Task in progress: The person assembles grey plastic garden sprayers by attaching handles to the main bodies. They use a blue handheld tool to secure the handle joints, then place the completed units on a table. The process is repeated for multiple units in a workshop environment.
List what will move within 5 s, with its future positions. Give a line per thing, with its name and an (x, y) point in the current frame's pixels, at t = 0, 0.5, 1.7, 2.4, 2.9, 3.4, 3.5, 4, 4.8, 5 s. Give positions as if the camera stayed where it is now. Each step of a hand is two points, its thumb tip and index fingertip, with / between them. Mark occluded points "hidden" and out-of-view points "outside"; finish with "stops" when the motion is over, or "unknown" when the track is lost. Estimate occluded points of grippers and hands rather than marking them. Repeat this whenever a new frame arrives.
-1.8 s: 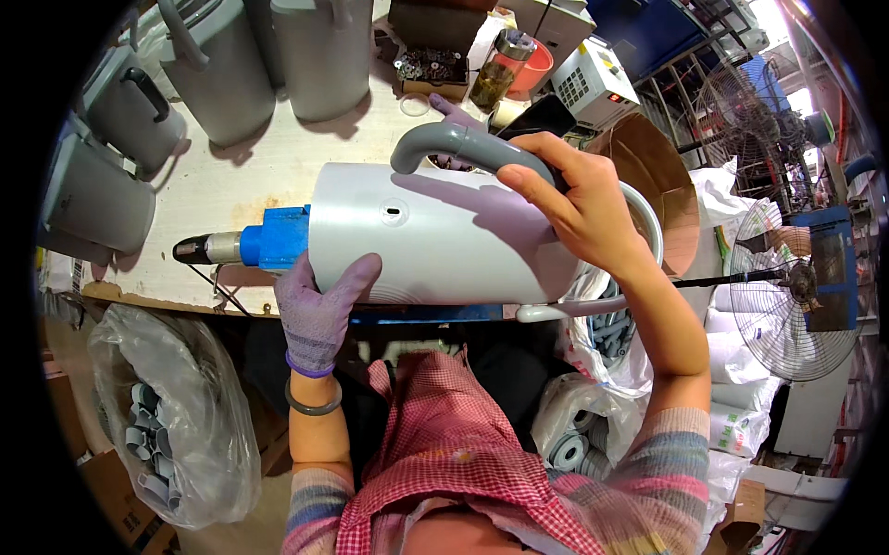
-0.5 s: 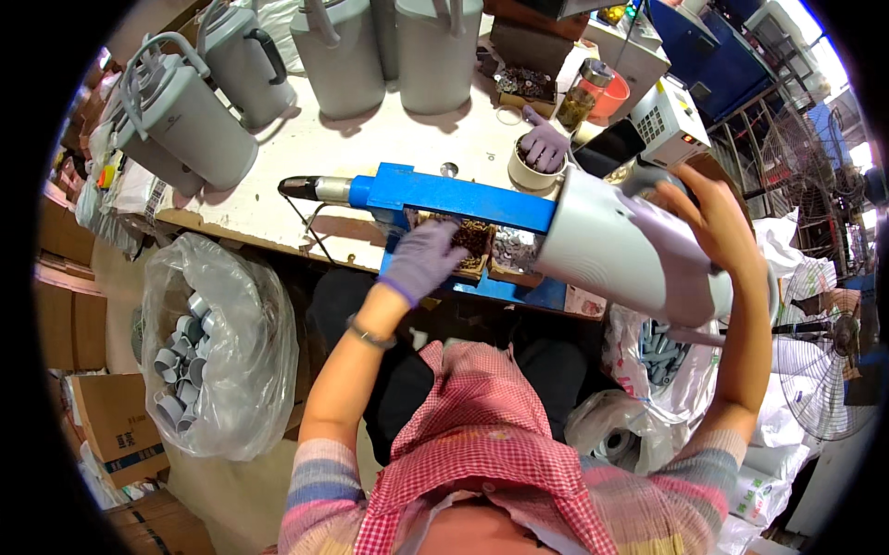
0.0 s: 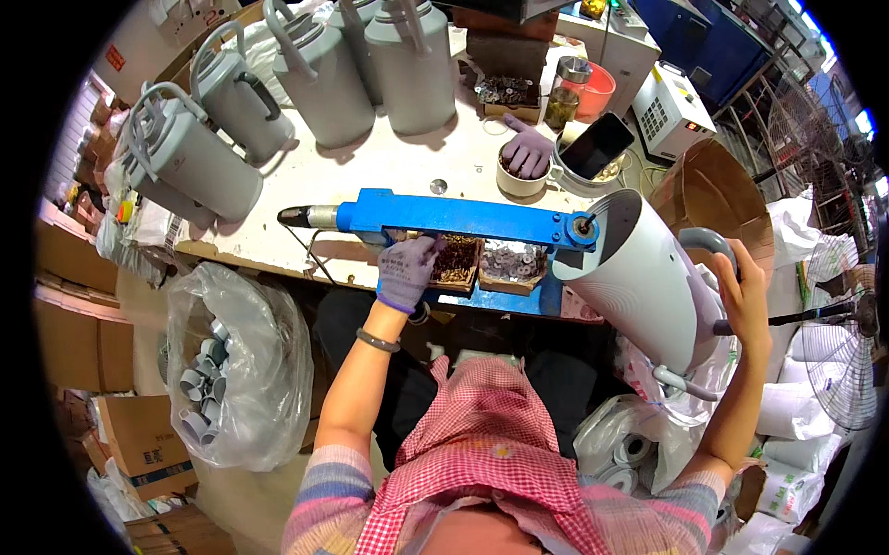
grey plastic jug body: (642, 282) (649, 278) (646, 275) (644, 276) (639, 296) stops
dark grey side handle: (718, 247) (711, 263) (704, 268) (702, 270) (710, 285) (706, 291) (701, 290) stops
left hand: (436, 251)/(435, 240) (580, 205)/(575, 173) (576, 205)/(569, 173) (591, 223)/(595, 186) (500, 274)/(508, 253) (507, 267)/(507, 252) (502, 264)/(502, 251) (492, 264)/(489, 257) (484, 229)/(482, 217) (476, 217)/(475, 206)
right hand: (716, 253)/(716, 250) (707, 270)/(711, 264) (700, 279)/(704, 272) (695, 281)/(700, 274) (706, 297)/(707, 292) (701, 300)/(702, 299) (697, 301)/(700, 300) stops

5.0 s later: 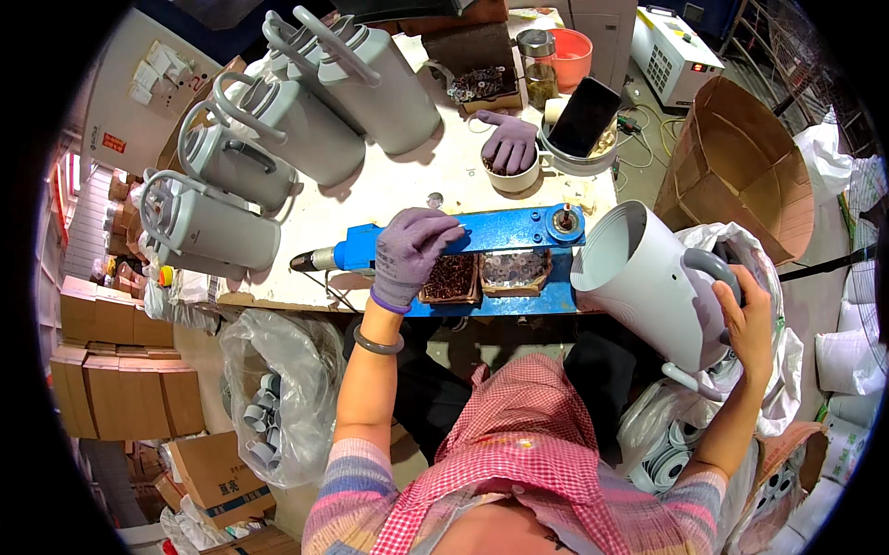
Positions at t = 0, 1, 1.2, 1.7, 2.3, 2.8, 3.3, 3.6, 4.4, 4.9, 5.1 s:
grey plastic jug body: (650, 286) (649, 283) (648, 284) (660, 253) (600, 220) (591, 222) (587, 219) (585, 220) (647, 247) (665, 423) (630, 402)
dark grey side handle: (721, 269) (717, 270) (719, 274) (712, 213) (610, 175) (613, 196) (615, 209) (613, 209) (692, 202) (704, 340) (651, 317)
left hand: (457, 234)/(452, 223) (508, 240)/(509, 220) (555, 219)/(558, 200) (561, 234)/(546, 181) (533, 221)/(544, 228) (535, 223)/(545, 233) (545, 242)/(551, 245) (547, 244)/(551, 244) (541, 309)/(532, 238) (581, 377)/(598, 373) (536, 379)/(546, 354)
right hand: (716, 282)/(723, 279) (712, 283)/(718, 280) (714, 284)/(720, 281) (705, 221)/(719, 229) (591, 183)/(632, 180) (593, 199)/(639, 201) (599, 225)/(645, 207) (598, 221)/(645, 207) (679, 195)/(687, 198) (771, 366)/(760, 359) (750, 408)/(745, 403)

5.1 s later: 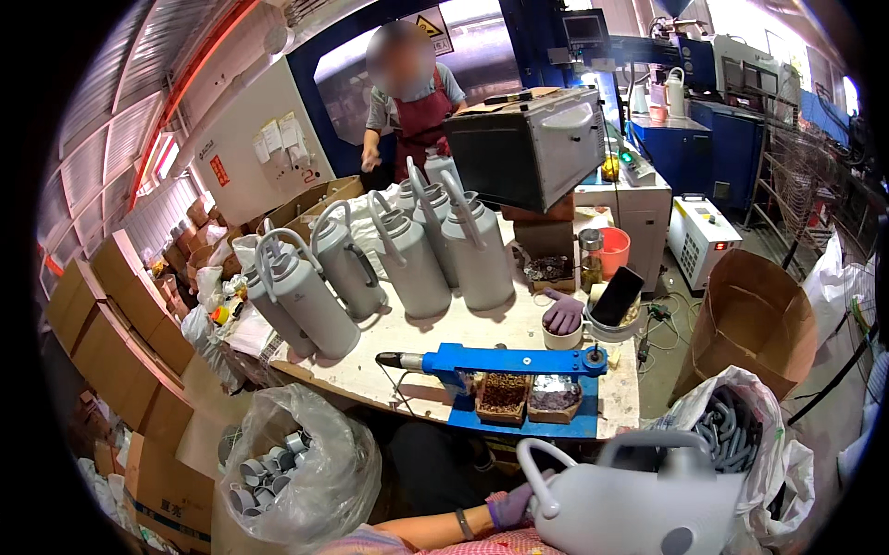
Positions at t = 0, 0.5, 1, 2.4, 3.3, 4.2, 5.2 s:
grey plastic jug body: (636, 511) (602, 481) (566, 462) (470, 480) (439, 462) (428, 472) (376, 442)
dark grey side handle: (656, 438) (602, 393) (560, 368) (464, 395) (413, 428) (384, 394) (313, 371)
round grey base cap: hidden hidden hidden (601, 472) (572, 429) (523, 458) (478, 397)
left hand: (556, 487)/(566, 474) (507, 467)/(518, 451) (490, 464)/(489, 441) (371, 454)/(384, 442) (320, 467)/(318, 444) (333, 475)/(350, 464) (269, 467)/(273, 455)
right hand: (754, 502)/(750, 504) outside unknown

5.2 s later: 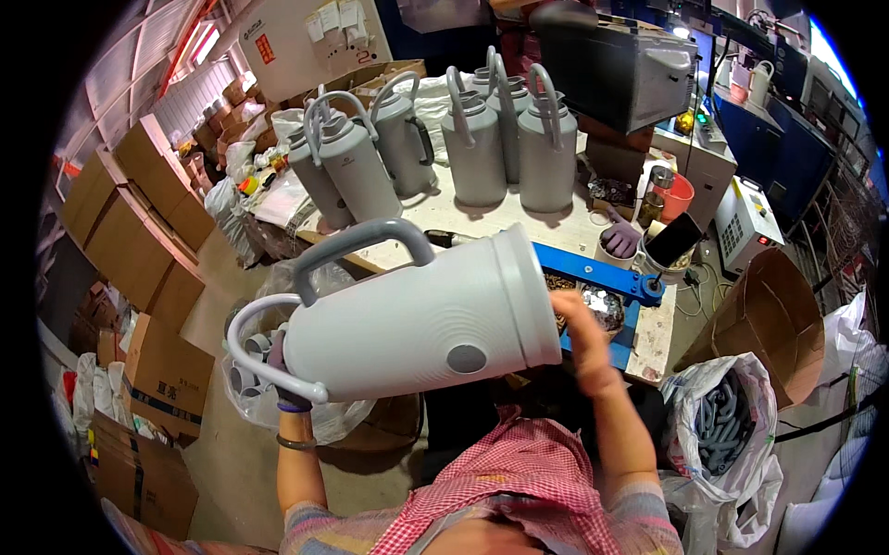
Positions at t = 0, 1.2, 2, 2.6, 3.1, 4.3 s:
grey plastic jug body: (414, 322) (359, 205) (381, 187) stops
grey plastic jug body: (546, 154) (546, 154) (508, 152) (569, 326) (778, 398) (688, 407)
dark grey side handle: (358, 234) (402, 180) (424, 164) stops
round grey base cap: (532, 294) (383, 252) (399, 239) (401, 232) (401, 232) hidden
left hand: (287, 339)/(294, 326) (345, 214)/(299, 206) (390, 229)/(352, 219) (435, 306)/(451, 293) (557, 311)/(555, 301) (655, 280)/(655, 279)
right hand: (602, 341)/(555, 286) (498, 166)/(498, 155) (552, 26)/(554, 56) (692, 297)/(685, 241) (789, 486)/(784, 471) (753, 454)/(755, 442)

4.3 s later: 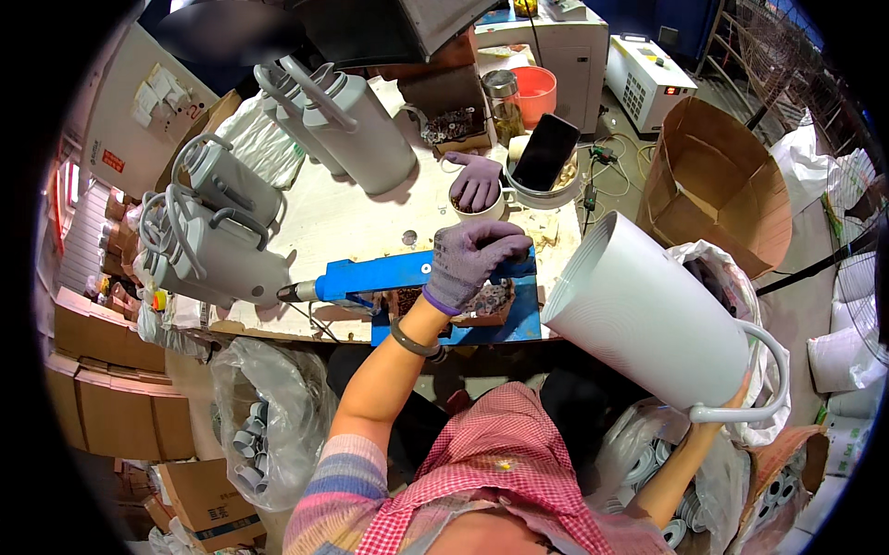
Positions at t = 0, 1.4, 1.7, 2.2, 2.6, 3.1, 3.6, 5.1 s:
grey plastic jug body: (650, 314) (648, 333) (649, 328) (653, 327) (628, 284) (455, 266) (455, 259) (446, 264)
left hand: (518, 241)/(521, 237) (479, 300)/(480, 292) (491, 261)/(492, 244) (511, 249)/(511, 229) (472, 275)/(476, 235) (356, 311)/(359, 310) (356, 309)/(365, 310) (338, 301)/(345, 287)
right hand: (738, 372)/(737, 354) (744, 394)/(737, 373) (742, 397)/(740, 376) (746, 385)/(746, 366) (758, 297)/(745, 280) (590, 251)/(582, 230) (590, 248)/(580, 227) (732, 360)/(745, 349)

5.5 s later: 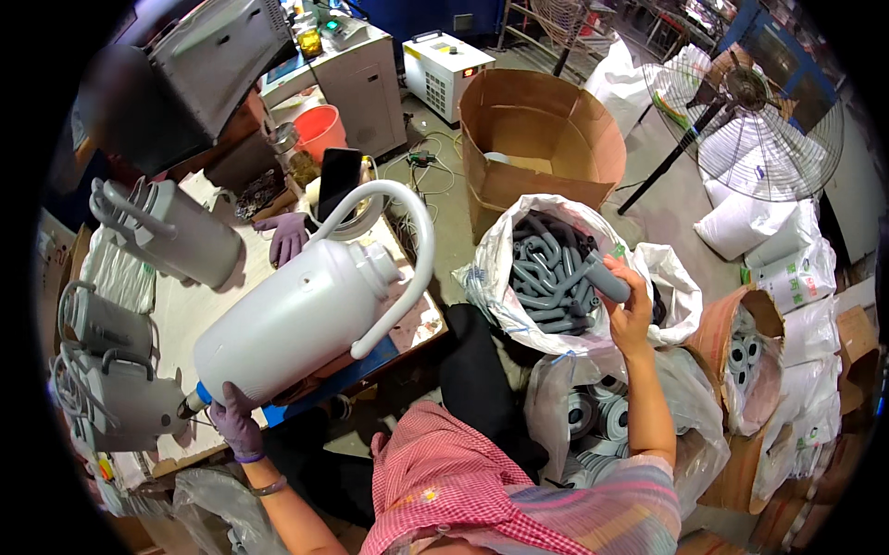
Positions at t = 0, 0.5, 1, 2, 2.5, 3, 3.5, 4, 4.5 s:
grey plastic jug body: (292, 323) (291, 325) (280, 328) (255, 333) (256, 334) (282, 336) (427, 313) (433, 298) (442, 301)
dark grey side handle: (607, 282) (241, 188) (232, 273) (240, 269) (240, 277) (247, 256) (463, 215) (479, 225) (495, 238)
left hand: (221, 386)/(223, 372) (235, 374)/(239, 367) (242, 373)/(246, 365) (251, 379)/(254, 373) (253, 379)/(259, 374) (244, 399)/(231, 380) (304, 359)/(302, 352) (285, 373)/(280, 365) (278, 379)/(273, 369)
right hand: (596, 290)/(614, 271) (281, 194)/(289, 196) (236, 275)/(247, 260) (247, 273)/(259, 259) (249, 283)/(258, 265) (247, 271)/(271, 251) (477, 224)/(473, 225) (496, 240)/(493, 234) (508, 252)/(506, 245)

